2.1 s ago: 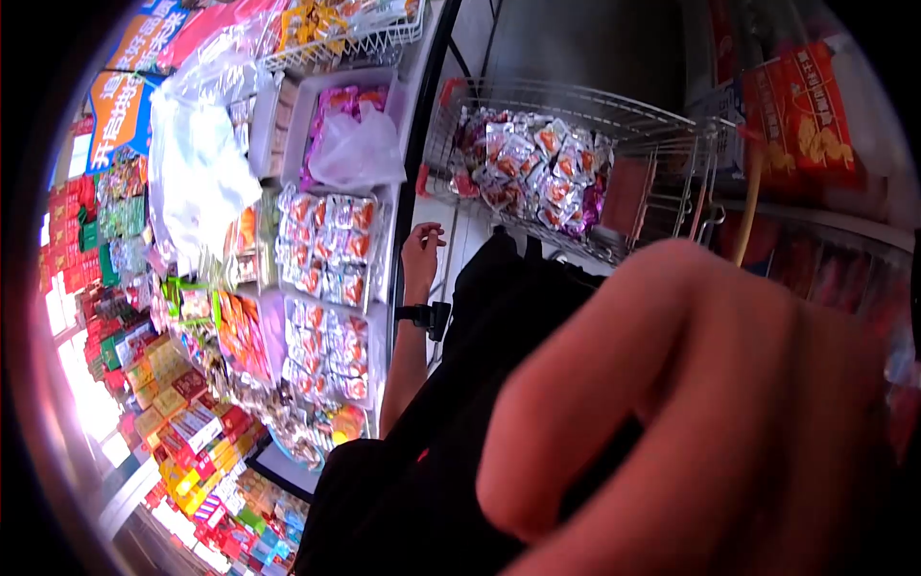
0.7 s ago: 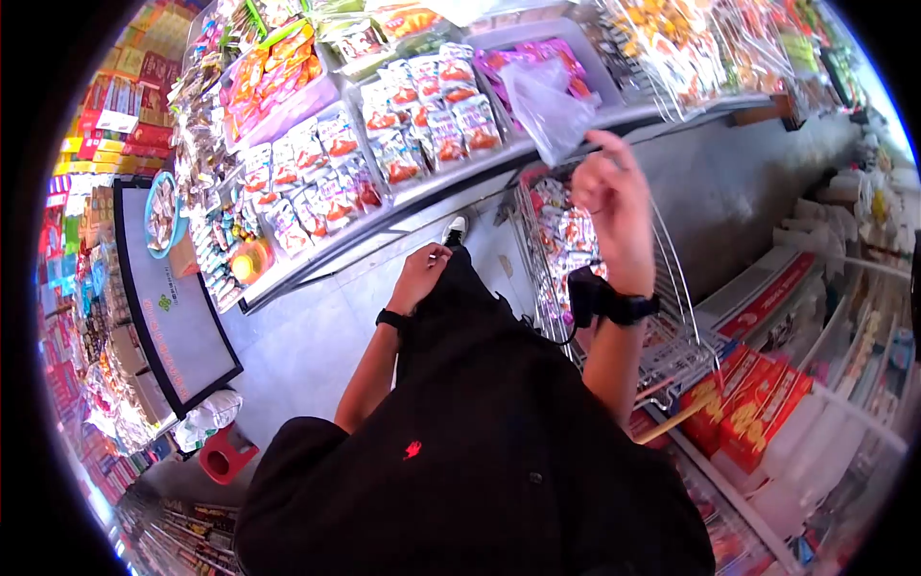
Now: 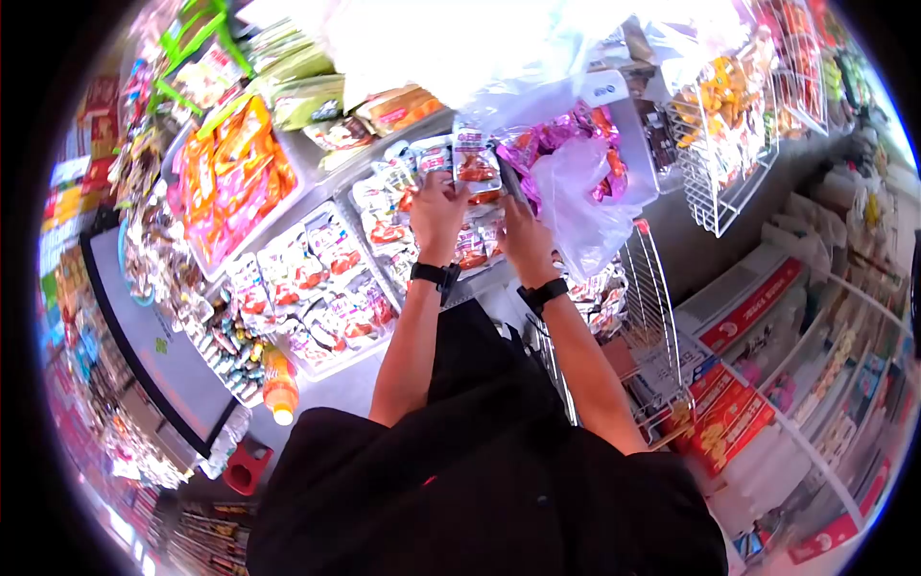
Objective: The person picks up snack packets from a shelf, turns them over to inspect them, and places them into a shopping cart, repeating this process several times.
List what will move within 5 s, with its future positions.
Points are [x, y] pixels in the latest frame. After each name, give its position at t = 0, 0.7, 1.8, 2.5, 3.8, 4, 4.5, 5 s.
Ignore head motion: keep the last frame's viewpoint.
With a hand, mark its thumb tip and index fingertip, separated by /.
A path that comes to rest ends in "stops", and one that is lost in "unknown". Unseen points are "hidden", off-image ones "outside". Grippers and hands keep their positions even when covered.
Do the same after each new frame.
purple and white snack packet: hidden [487, 162] [648, 487] [641, 477] [619, 328] hidden hidden hidden
purple and white snack packet: [479, 173] [585, 322] [636, 497] [632, 486] [605, 357] hidden hidden hidden
left hand: [467, 189]/[450, 181] [480, 184]/[495, 154] [627, 496]/[642, 482] [627, 481]/[636, 475] [601, 347]/[609, 335] [579, 396]/[583, 381] [492, 462]/[490, 456] [451, 444]/[449, 441]
right hand: [501, 225]/[506, 200] [589, 338]/[599, 338] [666, 489]/[667, 482] [655, 482]/[653, 476] [621, 360]/[616, 351] [620, 387]/[614, 380] [628, 416]/[628, 405] [595, 397]/[579, 400]

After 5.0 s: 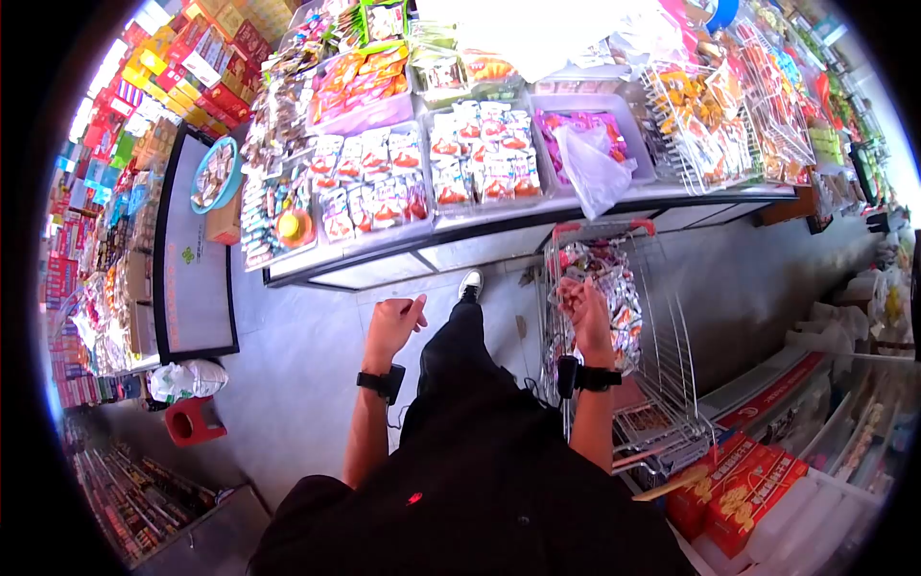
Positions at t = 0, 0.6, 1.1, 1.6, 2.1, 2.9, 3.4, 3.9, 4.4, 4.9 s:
olive and white snack packets: hidden [465, 108] [461, 99] [505, 67] [657, 295] [686, 402] [673, 353] [613, 297] [618, 286] hidden
red and white snack packet: hidden [493, 118] [483, 107] [605, 131] [701, 357] [692, 446] [672, 385] [605, 344] [605, 311] hidden
left hand: [423, 300]/[421, 314] [463, 113]/[452, 111] [458, 98]/[451, 105] [511, 66]/[531, 72] [661, 284]/[681, 307] [687, 403]/[689, 378] [668, 355]/[665, 349] [614, 296]/[610, 289] [626, 264]/[627, 255] [519, 335]/[518, 324]
right hand: [592, 281]/[574, 286] [500, 118]/[513, 112] [487, 109]/[499, 108] [612, 123]/[585, 103] [705, 368]/[712, 327] [693, 459]/[685, 468] [677, 396]/[675, 389] [605, 345]/[605, 356] [595, 323]/[597, 327] [582, 342]/[586, 336]

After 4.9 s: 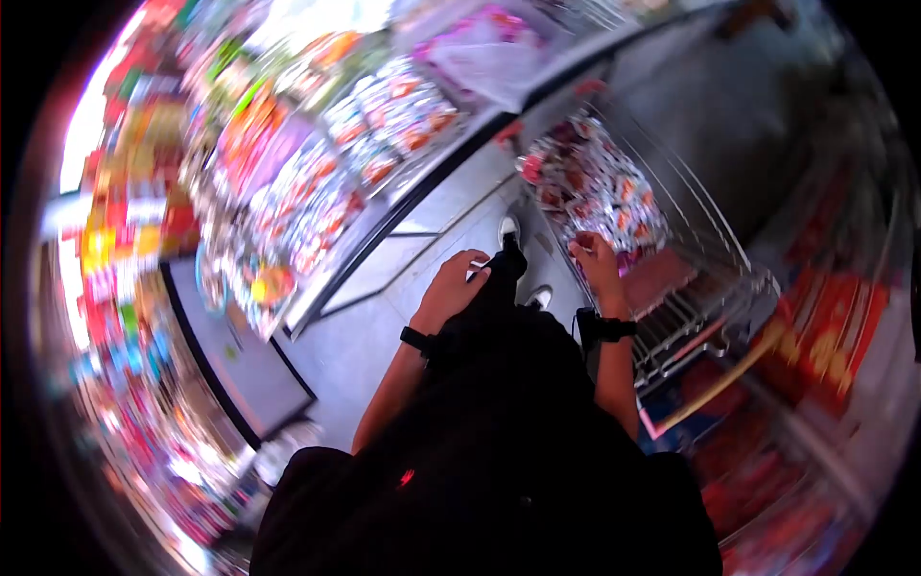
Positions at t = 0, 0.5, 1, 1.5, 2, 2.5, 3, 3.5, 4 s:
white and orange snack packet: hidden [303, 180] [303, 180] [296, 189] [281, 173] [450, 194] [620, 279] [606, 259] [601, 201]
purple and white snack packet: hidden hidden hidden [336, 193] [324, 171] [575, 292] [685, 363] [643, 293] [626, 233]
left hand: [488, 272]/[485, 261] [339, 301]/[334, 293] [292, 190]/[306, 189] [281, 197]/[292, 195] [268, 210]/[259, 200] [404, 263]/[436, 227] [600, 349]/[618, 301] [603, 298]/[606, 265] [598, 201]/[598, 194]
right hand: [571, 244]/[575, 234] [391, 262]/[390, 248] [334, 201]/[341, 185] [336, 186]/[342, 183] [342, 161]/[342, 159] [579, 261]/[540, 240] [730, 356]/[714, 345] [677, 284]/[666, 282] [637, 245]/[643, 245]

